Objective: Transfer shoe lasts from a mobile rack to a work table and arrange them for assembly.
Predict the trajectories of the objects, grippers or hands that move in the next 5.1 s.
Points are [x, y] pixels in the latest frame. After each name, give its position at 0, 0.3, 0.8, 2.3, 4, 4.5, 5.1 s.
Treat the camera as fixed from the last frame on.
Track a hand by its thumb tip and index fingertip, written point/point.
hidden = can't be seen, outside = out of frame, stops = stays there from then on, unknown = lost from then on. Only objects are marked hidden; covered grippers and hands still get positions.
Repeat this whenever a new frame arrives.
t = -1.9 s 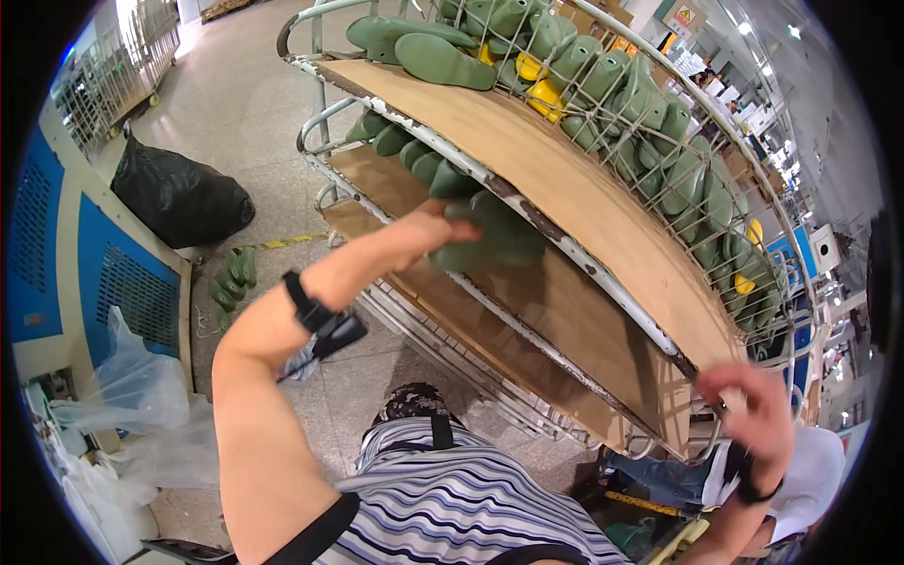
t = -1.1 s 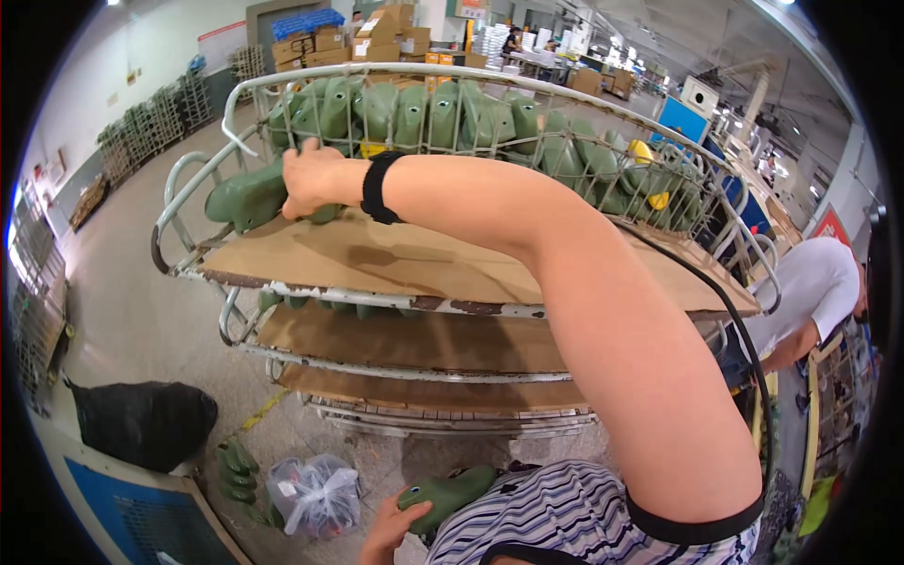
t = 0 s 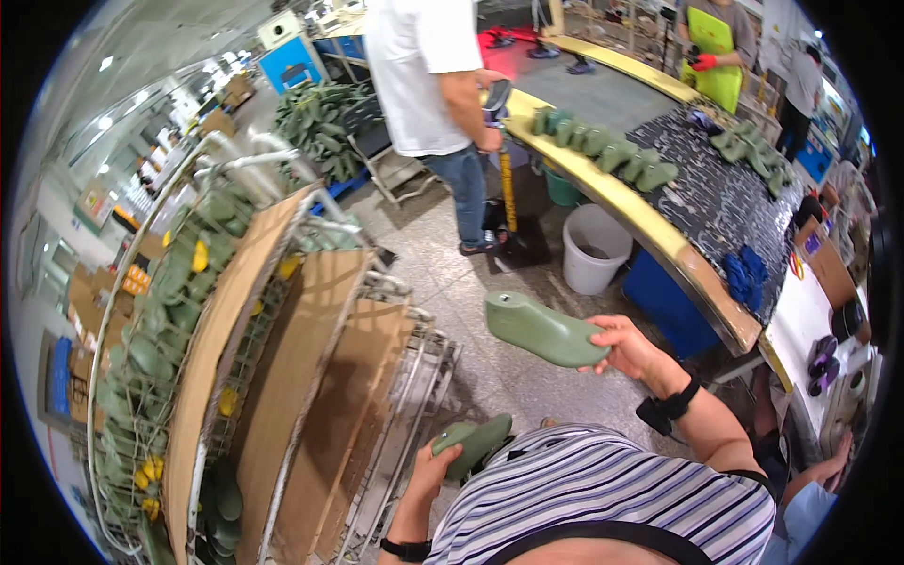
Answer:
green shoe last: [473, 444] [598, 347] [654, 190] [710, 156] hidden hidden hidden
green shoe last: [547, 332] [649, 334] [683, 304] hidden hidden hidden hidden
left hand: [459, 447]/[459, 437] [543, 377]/[543, 371] [605, 260]/[607, 258] [659, 216]/[647, 201] [413, 484]/[401, 485] [244, 500]/[226, 502] [255, 504]/[243, 495]
right hand: [593, 337]/[577, 331] [680, 346]/[670, 341] [712, 310]/[704, 307] [694, 204]/[688, 210] [469, 393]/[469, 399] [401, 401]/[403, 406] [358, 470]/[365, 474]

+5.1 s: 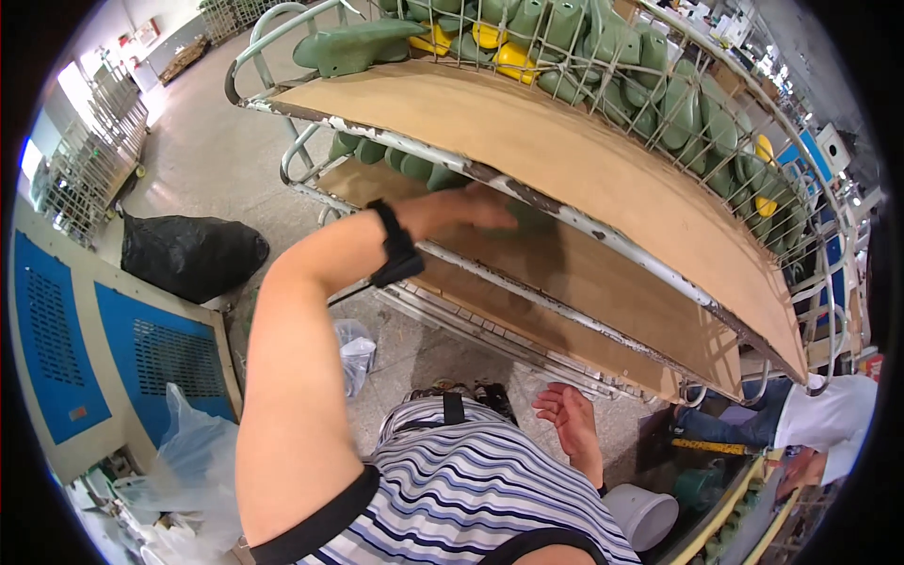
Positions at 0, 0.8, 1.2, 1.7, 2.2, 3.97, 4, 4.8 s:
green shoe last: [525, 216] [518, 417] [526, 450] [563, 489] [555, 494] outside outside outside
green shoe last: [446, 177] [469, 201] [477, 210] [568, 259] [608, 246] hidden hidden hidden
green shoe last: [418, 167] [418, 167] [418, 167] [418, 167] [450, 165] outside outside outside
left hand: [513, 241]/[510, 210] [484, 217]/[518, 205] [498, 181]/[505, 174] [619, 261]/[612, 243] [457, 163]/[454, 136] [658, 563]/[654, 556] [663, 564]/[659, 559] outside
right hand: [567, 389]/[553, 386] [531, 443]/[528, 423] [537, 471]/[533, 456] [573, 511]/[560, 492] [563, 518]/[555, 496] outside outside outside

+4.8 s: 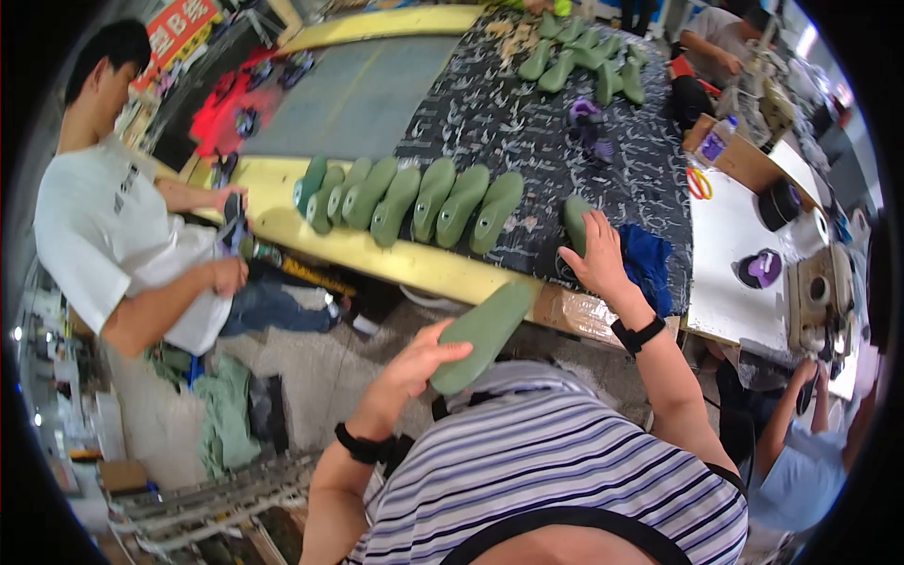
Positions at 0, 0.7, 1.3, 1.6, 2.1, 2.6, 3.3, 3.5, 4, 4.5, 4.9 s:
green shoe last: [496, 212] [496, 212] [496, 212] [496, 212] [496, 212] [496, 212] [496, 212] [498, 200] [439, 194] stops
green shoe last: [578, 225] [581, 228] [584, 231] [584, 231] [584, 231] [584, 231] [584, 231] [584, 231] [584, 231] [569, 234] [547, 242]
green shoe last: [482, 336] [570, 237] [539, 220] [532, 216] [537, 223] [537, 221] [536, 216] [530, 212] [464, 212] stops
green shoe last: [394, 205] [394, 205] [398, 198] [399, 193] [370, 184] [356, 189] stops
green shoe last: [432, 198] [432, 198] [432, 198] [432, 198] [432, 198] [437, 187] [382, 190] stops
green shoe last: [462, 205] [462, 205] [462, 205] [462, 205] [462, 205] [465, 201] [412, 186] stops
left hand: [472, 344]/[477, 326] [501, 235]/[486, 223] [396, 219]/[373, 210] [398, 217]/[377, 216] [369, 203]/[348, 205] [453, 208]/[428, 191] [476, 218]/[465, 184] [490, 235]/[490, 202] [426, 216]/[420, 199] [535, 243]/[532, 216] [539, 271]/[538, 226]
right hand: [567, 251]/[588, 215] [570, 248]/[549, 244] [569, 244]/[550, 267] [538, 237]/[547, 206] [529, 255]/[540, 218] [524, 256]/[536, 221] [515, 253]/[525, 221] [507, 243]/[518, 220] [460, 225]/[454, 188] [563, 240]/[574, 238] [527, 217]/[535, 197]

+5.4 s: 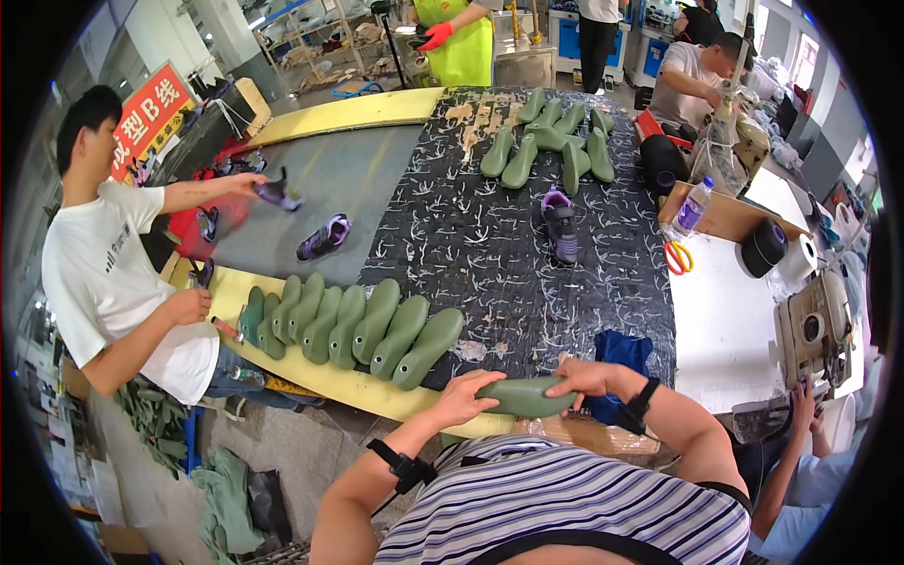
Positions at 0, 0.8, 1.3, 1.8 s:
green shoe last: [525, 397] [471, 166] [452, 107] hidden
left hand: [494, 402]/[500, 374] [486, 362]/[482, 344] [484, 360]/[481, 342] [440, 431]/[430, 412]
right hand: [546, 392]/[548, 396] [481, 189]/[474, 194] [495, 391]/[489, 396] [507, 414]/[500, 411]

